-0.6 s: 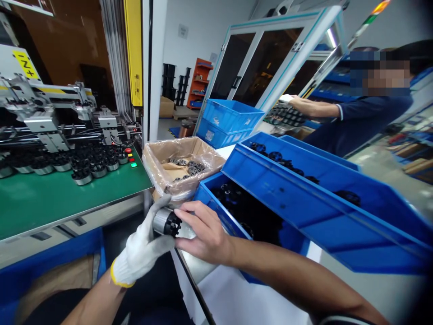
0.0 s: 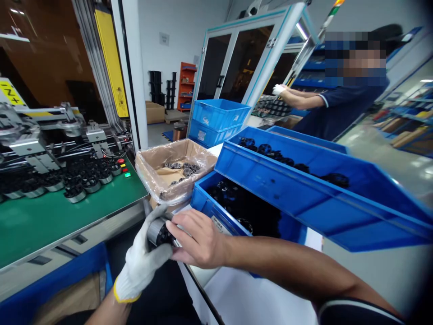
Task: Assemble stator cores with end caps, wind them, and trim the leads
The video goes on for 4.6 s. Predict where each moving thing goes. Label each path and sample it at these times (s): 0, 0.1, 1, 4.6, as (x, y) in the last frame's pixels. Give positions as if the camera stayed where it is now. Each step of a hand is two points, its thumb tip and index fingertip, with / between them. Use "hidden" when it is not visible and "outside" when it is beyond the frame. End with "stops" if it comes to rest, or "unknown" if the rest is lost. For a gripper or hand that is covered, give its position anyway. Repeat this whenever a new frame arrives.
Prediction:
right hand: (163, 249)/(166, 226) (162, 251)/(166, 227) (170, 236)/(170, 230) (183, 225)/(175, 224)

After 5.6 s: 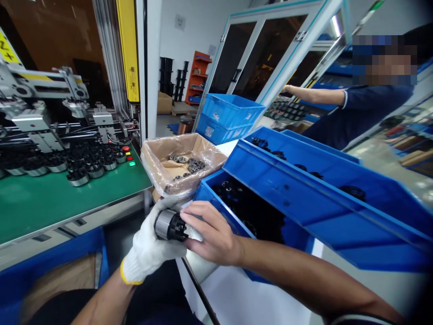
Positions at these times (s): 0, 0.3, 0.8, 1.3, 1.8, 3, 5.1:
steel stator core: (164, 225) (166, 226) (170, 215) (184, 203) (179, 238) (174, 235) hidden
black plastic end cap: (178, 227) (178, 228) (180, 218) (181, 220) (181, 224) (175, 223) hidden
left hand: (185, 247)/(175, 201) (180, 242)/(173, 203) (173, 212)/(171, 191) (184, 212)/(172, 195) (189, 253)/(188, 217) (178, 244)/(177, 219) unknown
right hand: (182, 234)/(180, 218) (181, 236)/(180, 219) (177, 234)/(183, 203) (198, 223)/(196, 200) (185, 240)/(185, 216) (183, 239)/(179, 223) (225, 202)/(215, 193)

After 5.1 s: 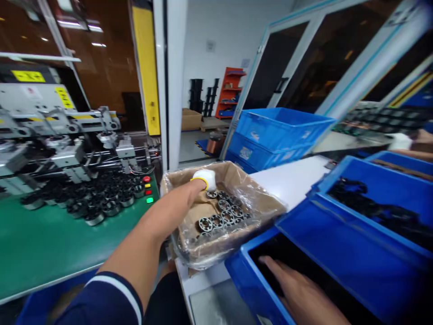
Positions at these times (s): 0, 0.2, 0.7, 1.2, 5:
steel stator core: hidden (218, 164) (130, 302) outside (158, 295)
black plastic end cap: hidden hidden (231, 272) outside hidden
right hand: (275, 287)/(256, 260) (274, 277)/(256, 258) (232, 293)/(226, 256) outside outside

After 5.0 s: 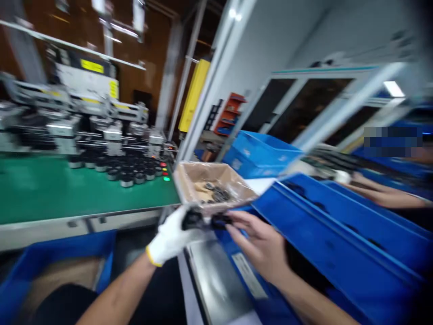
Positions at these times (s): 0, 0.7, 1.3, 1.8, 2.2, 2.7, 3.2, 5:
steel stator core: (192, 218) (196, 236) (195, 242) (204, 230) (235, 241) (210, 247) (213, 249) (173, 157)
black plastic end cap: (221, 220) (209, 241) (209, 247) (218, 237) (215, 236) (212, 235) (215, 238) hidden
left hand: (205, 232)/(199, 206) (212, 253)/(202, 217) (204, 259)/(204, 222) (208, 234)/(208, 215) unknown
right hand: (231, 227)/(229, 218) (217, 252)/(216, 231) (209, 261)/(214, 238) (213, 265)/(225, 225) (228, 252)/(231, 229) (215, 255)/(221, 237) (220, 256)/(225, 239) (247, 238)/(238, 230)

